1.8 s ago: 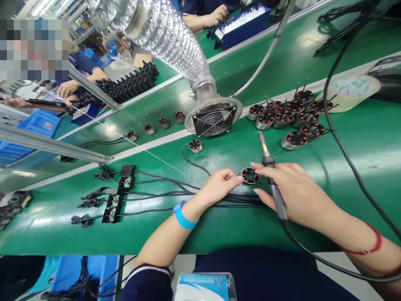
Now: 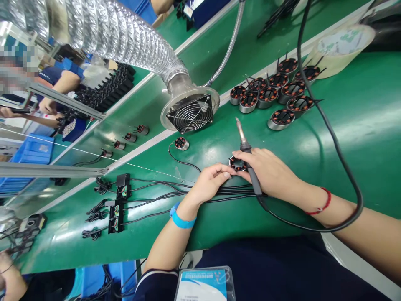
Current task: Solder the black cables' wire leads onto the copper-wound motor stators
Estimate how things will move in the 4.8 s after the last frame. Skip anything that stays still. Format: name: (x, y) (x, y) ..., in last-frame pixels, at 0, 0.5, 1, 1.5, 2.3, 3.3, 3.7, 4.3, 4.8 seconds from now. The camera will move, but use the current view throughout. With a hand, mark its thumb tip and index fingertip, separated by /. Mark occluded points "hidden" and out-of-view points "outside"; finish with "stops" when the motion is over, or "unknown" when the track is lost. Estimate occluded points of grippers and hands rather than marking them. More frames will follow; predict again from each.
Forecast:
soldering iron: (250, 163) (302, 156) (310, 167) (305, 168) (283, 171) (278, 189) (277, 189) (274, 185) (263, 162)
black cable with wire leads: (185, 193) (195, 192) (188, 193) (187, 193) (189, 194) (182, 194) stops
left hand: (232, 174)/(234, 175) (239, 190)/(238, 190) (237, 188)/(235, 194) (237, 184)/(237, 190) (258, 175)/(242, 182) (225, 161)/(226, 165) stops
right hand: (238, 168)/(232, 158) (271, 152)/(267, 136) (262, 166)/(267, 145) (262, 169)/(267, 149) (250, 173)/(251, 159) (254, 181)/(258, 186) (249, 183)/(253, 185) (249, 180)/(247, 168) (241, 157)/(228, 143)

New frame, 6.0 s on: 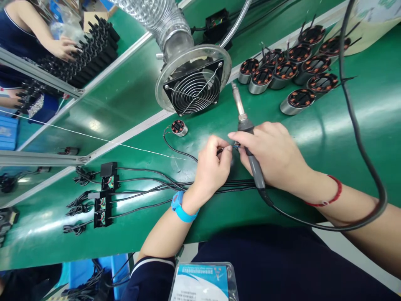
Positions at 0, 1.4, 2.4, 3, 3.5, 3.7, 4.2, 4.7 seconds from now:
soldering iron: (249, 144) (272, 137) (266, 137) (253, 144) (250, 141) (284, 144) (302, 178) (301, 180)
black cable with wire leads: (188, 186) (207, 187) (210, 186) (210, 188) (209, 188) (208, 188) (184, 184) (185, 184)
left hand: (229, 146)/(227, 151) (241, 140)/(231, 147) (236, 143)/(229, 150) (233, 146)/(229, 153) (230, 146)/(227, 152) stops
right hand: (241, 145)/(227, 136) (242, 144)/(244, 116) (244, 144)/(241, 122) (242, 146)/(230, 129) (239, 141)/(228, 126) (255, 139)/(246, 117) (269, 170)/(269, 166) (266, 171)/(266, 167)

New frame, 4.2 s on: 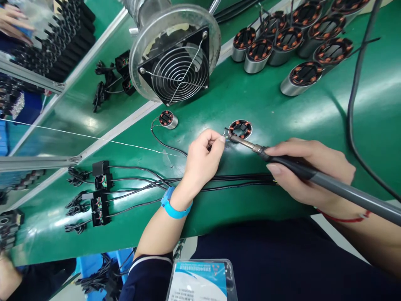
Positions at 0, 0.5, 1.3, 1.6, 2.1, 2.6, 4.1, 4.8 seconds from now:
soldering iron: (304, 171) (302, 174) (296, 139) (253, 131) (254, 129) (257, 130) (302, 168) (310, 164)
left hand: (222, 137)/(221, 147) (221, 137)/(221, 146) (222, 136)/(221, 145) (222, 135)/(222, 145) (218, 131)/(217, 137) (224, 137)/(225, 140) (221, 136)/(223, 138) (221, 136)/(224, 136)
right hand: (266, 162)/(265, 158) (263, 164)/(263, 160) (252, 129)/(237, 111) (235, 132)/(223, 116) (233, 133)/(224, 115) (234, 133)/(225, 112) (268, 162)/(266, 158) (271, 157)/(268, 150)

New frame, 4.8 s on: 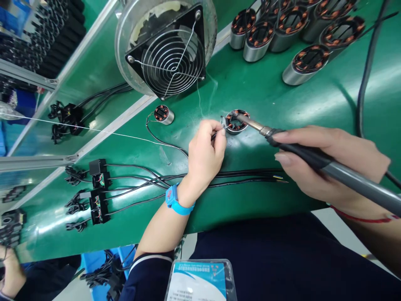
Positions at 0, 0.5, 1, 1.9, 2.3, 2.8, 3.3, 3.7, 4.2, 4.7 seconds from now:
soldering iron: (313, 158) (280, 121) (254, 120) (246, 119) (255, 118) (261, 116) (250, 124) (257, 119) (251, 129) (253, 118)
copper-wound motor stator: (237, 121) (236, 122) (233, 122) (231, 124) (231, 128) (239, 141) (239, 144) (238, 145) (235, 141) (238, 129)
black cable with wire leads: (177, 176) (177, 177) (175, 178) (172, 180) (172, 179) (199, 181) (198, 182) (198, 181) (198, 182) (198, 185)
left hand: (218, 130)/(221, 130) (219, 130)/(220, 131) (218, 129)/(218, 130) (215, 126)/(216, 130) (215, 126)/(213, 128) (218, 128)/(216, 136) (224, 125)/(215, 138) (221, 126)/(214, 137) (215, 126)/(211, 136) (224, 131)/(220, 139)
right hand: (271, 151)/(267, 143) (242, 128)/(230, 105) (236, 126)/(222, 111) (233, 129)/(216, 111) (231, 126)/(223, 102) (228, 124)/(223, 98) (229, 127)/(215, 111) (230, 130)/(221, 102) (231, 134)/(223, 112) (235, 124)/(225, 106)

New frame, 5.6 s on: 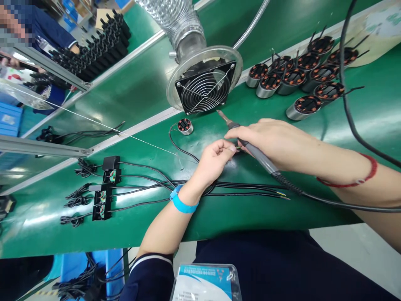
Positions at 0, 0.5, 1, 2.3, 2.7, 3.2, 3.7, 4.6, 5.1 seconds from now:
soldering iron: (251, 147) (259, 139) (254, 140) (274, 139) (269, 148) (281, 144) (341, 108) (263, 155) (255, 156)
copper-wound motor stator: (242, 145) (242, 147) (241, 147) (184, 131) stops
copper-wound motor stator: (304, 107) (304, 107) (304, 107) (304, 107) (304, 107) (304, 107) (305, 106) (241, 154) (241, 153)
black cable with wire leads: (209, 189) (211, 186) (211, 185) (190, 178) (185, 184) stops
left hand: (237, 145)/(232, 152) (232, 143)/(229, 148) (233, 144)/(229, 150) (160, 126)/(164, 130) (216, 137)/(210, 135) (226, 151)/(225, 157) (233, 158)/(234, 160) (229, 150)/(226, 151) (236, 146)/(229, 152)
right hand: (241, 144)/(228, 142) (241, 144)/(232, 129) (239, 143)/(230, 128) (252, 138)/(247, 123) (244, 149)/(240, 133) (258, 141)/(244, 131) (314, 117)/(307, 110) (246, 158)/(238, 147) (242, 160)/(232, 145)

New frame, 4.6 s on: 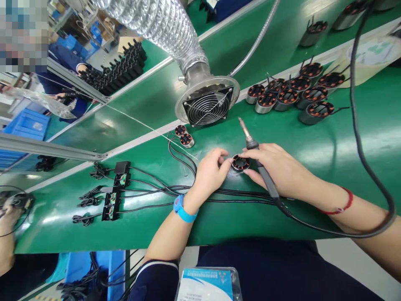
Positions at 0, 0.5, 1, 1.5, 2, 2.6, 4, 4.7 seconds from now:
soldering iron: (260, 165) (254, 166) (253, 163) (255, 161) (264, 155) (334, 150) (331, 157) (293, 166)
copper-wound motor stator: (241, 163) (240, 163) (241, 161) (243, 160) (246, 155) stops
black cable with wire leads: (219, 191) (219, 191) (219, 191) (219, 191) (219, 191) (194, 189) (211, 193) (209, 188)
left hand: (230, 159)/(227, 160) (235, 156)/(229, 162) (232, 162)/(225, 166) (240, 157)/(232, 165) (244, 178)/(246, 175) (249, 173)/(241, 173) (284, 162)/(272, 186) (228, 156)/(227, 159)
right hand: (244, 168)/(238, 157) (242, 169)/(233, 155) (240, 167)/(233, 155) (240, 165)/(236, 154) (249, 161)/(241, 144) (286, 149)/(296, 126) (280, 159)/(292, 132) (265, 160)/(259, 146)

